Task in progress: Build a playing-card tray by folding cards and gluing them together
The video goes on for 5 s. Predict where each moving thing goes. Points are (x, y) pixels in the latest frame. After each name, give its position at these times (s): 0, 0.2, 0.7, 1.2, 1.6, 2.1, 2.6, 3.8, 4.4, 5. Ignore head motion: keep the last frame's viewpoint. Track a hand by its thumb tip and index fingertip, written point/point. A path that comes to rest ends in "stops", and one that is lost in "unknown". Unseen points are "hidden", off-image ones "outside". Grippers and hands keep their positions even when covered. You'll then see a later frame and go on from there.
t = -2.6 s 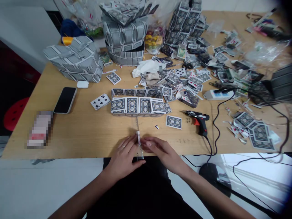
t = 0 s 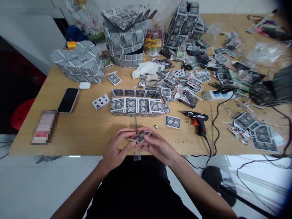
seven of clubs playing card: (139, 136) (134, 138) (135, 141) (135, 142) (135, 143) (134, 143) (135, 141) (140, 131) (147, 134) (154, 82)
left hand: (133, 142)/(134, 134) (131, 136)/(131, 138) (134, 137)/(135, 135) (133, 136)/(136, 133) (131, 136)/(134, 136) (132, 136)/(134, 134) (132, 136)/(134, 134) (130, 135)/(128, 135) (142, 134)/(143, 135) (147, 86)/(149, 87)
right hand: (143, 136)/(138, 130) (140, 134)/(137, 145) (137, 136)/(138, 133) (137, 135)/(137, 132) (136, 135)/(137, 135) (135, 135)/(136, 135) (136, 138)/(136, 134) (144, 132)/(139, 130) (154, 132)/(151, 132) (157, 86)/(156, 86)

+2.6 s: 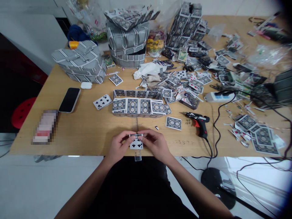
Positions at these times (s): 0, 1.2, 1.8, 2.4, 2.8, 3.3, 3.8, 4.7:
seven of clubs playing card: (136, 142) (142, 132) (149, 135) (157, 83) (156, 86) (156, 87) (156, 87) (157, 90)
left hand: (134, 136)/(136, 135) (131, 136)/(129, 135) (144, 135)/(145, 136) (149, 87)/(151, 88) (150, 89)/(150, 90) (149, 89)/(152, 90) stops
right hand: (138, 139)/(137, 134) (146, 133)/(140, 131) (156, 133)/(153, 133) (159, 87)/(159, 87) (160, 90)/(158, 88) (161, 90)/(158, 89) (160, 90)/(158, 89) (165, 92)/(158, 90)

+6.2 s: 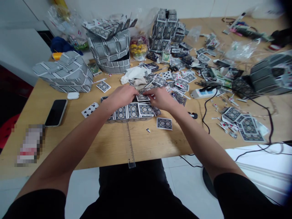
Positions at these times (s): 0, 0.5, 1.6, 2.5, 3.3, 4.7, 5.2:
clubs playing card with patterned back: (90, 109) (90, 109) (90, 109) (90, 110) (113, 137) (131, 137) (126, 132)
clear plastic ruler: (130, 144) (130, 144) (130, 144) (130, 144) (130, 144) (131, 151) (131, 154)
left hand: (133, 96)/(139, 97) (141, 99)/(140, 97) (107, 134)/(97, 150) (91, 115)/(87, 110) (110, 142)/(115, 140) (134, 166)/(134, 147) (134, 173)/(133, 152)
right hand: (151, 97)/(141, 96) (147, 97)/(142, 96) (151, 129)/(145, 128) (135, 145)/(132, 146) (151, 130)/(148, 131) (129, 137)/(126, 125) (124, 132)/(123, 124)

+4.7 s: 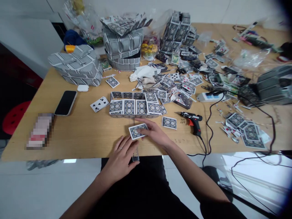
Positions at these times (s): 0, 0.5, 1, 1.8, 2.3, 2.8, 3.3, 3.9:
clubs playing card with patterned back: (138, 131) (134, 126) (144, 137) stops
clear plastic ruler: (136, 146) (135, 148) (136, 143) (137, 140) stops
left hand: (138, 160)/(139, 142) (138, 167)/(138, 146) (140, 166)/(140, 144) (142, 163)/(141, 141) stops
right hand: (137, 131)/(134, 120) (132, 127)/(131, 119) (144, 135)/(142, 130) stops

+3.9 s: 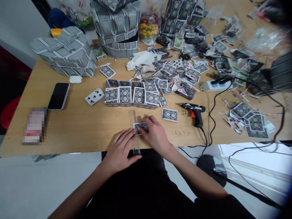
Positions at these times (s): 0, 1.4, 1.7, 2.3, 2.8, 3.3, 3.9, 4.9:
clubs playing card with patterned back: (141, 128) (143, 127) (142, 128) (134, 130) (136, 129) (136, 128) (135, 129) (138, 128)
left hand: (140, 154)/(138, 135) (135, 138)/(137, 132) (135, 138)/(137, 132) (135, 139)/(138, 129) (135, 140)/(137, 130) stops
right hand: (140, 128)/(140, 124) (143, 124)/(145, 117) (144, 120)/(140, 121) (145, 126)/(136, 125) (146, 124)/(138, 130) (143, 113)/(137, 119) (143, 129)/(137, 133) (141, 119)/(139, 128)

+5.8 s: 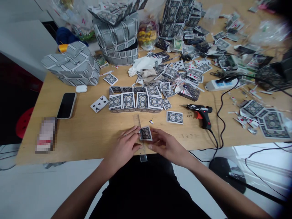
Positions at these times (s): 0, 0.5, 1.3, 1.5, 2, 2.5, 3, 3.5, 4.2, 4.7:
clubs playing card with patterned back: (146, 134) (146, 133) (137, 132) (135, 133) (135, 129) (134, 129) (135, 120) (138, 119) (136, 118) (136, 121)
left hand: (140, 145)/(142, 138) (139, 142)/(141, 137) (132, 135)/(134, 135) (130, 129)/(132, 132) (133, 124)/(133, 127) (132, 123)/(131, 127) (136, 114)/(132, 119) (135, 114)/(131, 119) (134, 116)/(131, 118) (135, 115)/(133, 116)
right hand: (147, 146)/(146, 130) (145, 143)/(144, 127) (144, 129)/(138, 140) (140, 131)/(145, 141) (135, 125)/(139, 126) (133, 124)/(140, 126) (135, 116)/(140, 118) (137, 114)/(141, 117) (136, 114)/(139, 116) (136, 115)/(137, 115)

